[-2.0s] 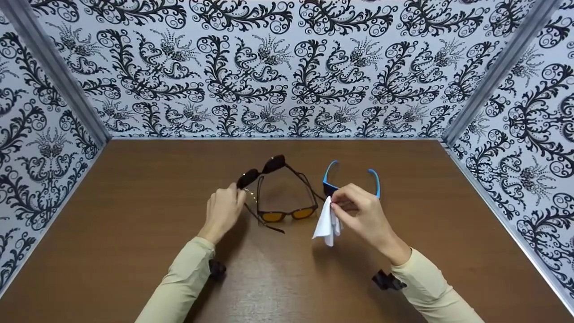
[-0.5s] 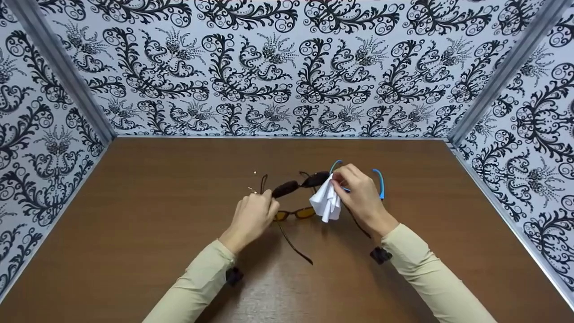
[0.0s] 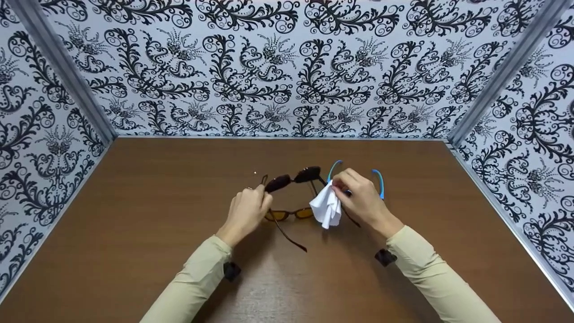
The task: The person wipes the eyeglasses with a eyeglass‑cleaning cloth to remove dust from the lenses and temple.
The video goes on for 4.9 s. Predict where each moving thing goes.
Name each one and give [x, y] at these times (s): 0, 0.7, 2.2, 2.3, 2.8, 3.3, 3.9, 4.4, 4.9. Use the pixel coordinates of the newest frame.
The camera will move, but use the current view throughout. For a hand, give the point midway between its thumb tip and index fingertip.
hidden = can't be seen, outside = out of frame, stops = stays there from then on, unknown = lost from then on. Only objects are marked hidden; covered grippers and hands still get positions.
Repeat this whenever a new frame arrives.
dark-lensed brown sunglasses: [293, 180] [275, 176] [297, 179] [298, 177] [306, 179] [300, 176] [277, 164] [277, 162] [289, 171]
white cleaning cloth: [326, 206] [336, 210] [291, 227] [287, 226] [293, 209] [287, 224] [312, 227] [316, 226] [297, 233]
left hand: [266, 200] [253, 196] [274, 200] [275, 199] [283, 202] [278, 198] [258, 189] [259, 190] [269, 197]
right hand: [335, 189] [347, 192] [297, 208] [298, 205] [300, 198] [299, 206] [316, 207] [321, 203] [300, 211]

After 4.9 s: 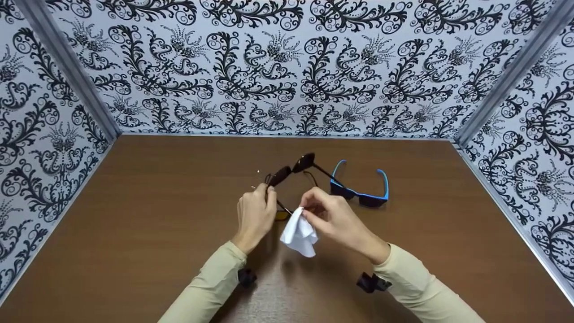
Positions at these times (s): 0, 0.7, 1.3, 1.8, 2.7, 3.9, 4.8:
dark-lensed brown sunglasses: [292, 170] [310, 183] [302, 181] [272, 169] [195, 151] [212, 182] [208, 185]
white cleaning cloth: [300, 233] [301, 233] [302, 237] [319, 229] [341, 209] [347, 218] [353, 221]
left hand: [272, 196] [291, 207] [285, 204] [256, 192] [172, 165] [203, 191] [237, 208]
right hand: [304, 211] [299, 206] [304, 213] [325, 208] [353, 193] [357, 202] [366, 205]

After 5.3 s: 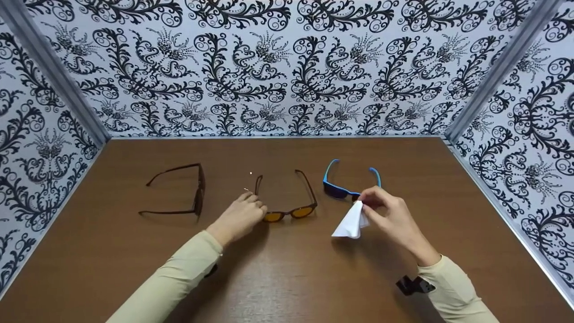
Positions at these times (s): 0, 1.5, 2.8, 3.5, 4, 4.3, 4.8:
amber-lensed glasses: [287, 213] [303, 185] [306, 186] [309, 188] [308, 193] [311, 191] [305, 197]
white cleaning cloth: [351, 222] [303, 201] [305, 193] [304, 201] [309, 209] [293, 218] [328, 213]
left hand: [260, 219] [282, 209] [282, 211] [283, 214] [283, 218] [284, 217] [280, 221]
right hand: [363, 206] [301, 191] [306, 199] [303, 203] [304, 206] [294, 217] [320, 201]

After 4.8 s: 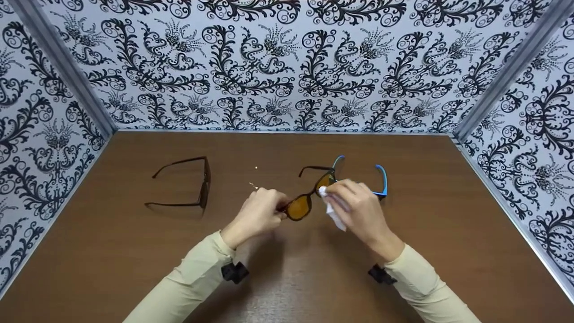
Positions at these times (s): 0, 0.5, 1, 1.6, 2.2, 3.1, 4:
amber-lensed glasses: [312, 193] [314, 201] [312, 199] [315, 199] [314, 202] [315, 205] [298, 183]
white cleaning cloth: [334, 209] [335, 193] [344, 202] [346, 206] [344, 208] [336, 195] [338, 221]
right hand: [327, 197] [332, 191] [339, 191] [341, 191] [340, 195] [333, 197] [334, 209]

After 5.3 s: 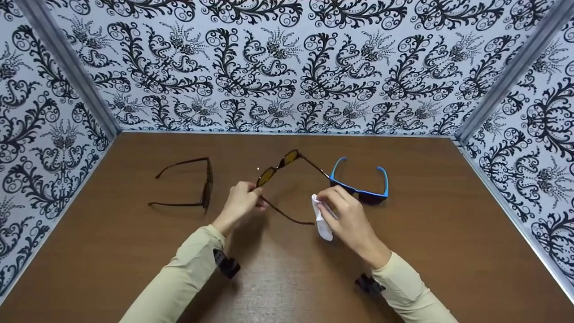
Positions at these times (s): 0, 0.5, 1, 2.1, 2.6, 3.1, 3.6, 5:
amber-lensed glasses: [279, 168] [289, 180] [303, 196] [310, 198] [312, 202] [314, 199] [316, 198] [307, 200]
white cleaning cloth: [322, 219] [312, 219] [308, 215] [302, 195] [312, 224] [311, 217] [309, 223] [327, 210]
left hand: [265, 195] [276, 205] [287, 216] [295, 217] [294, 219] [295, 213] [298, 215] [285, 215]
right hand: [319, 205] [309, 203] [305, 200] [303, 200] [305, 206] [306, 206] [305, 208] [326, 197]

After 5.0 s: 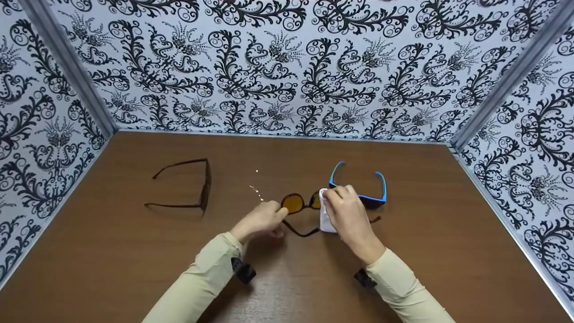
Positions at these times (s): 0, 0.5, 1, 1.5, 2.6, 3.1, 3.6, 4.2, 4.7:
amber-lensed glasses: [307, 204] [312, 203] [313, 201] [315, 199] [317, 198] [317, 198] [318, 196] [318, 198] [305, 196]
right hand: [326, 201] [326, 203] [333, 194] [337, 197] [332, 196] [339, 200] [333, 192] [338, 192] [328, 192]

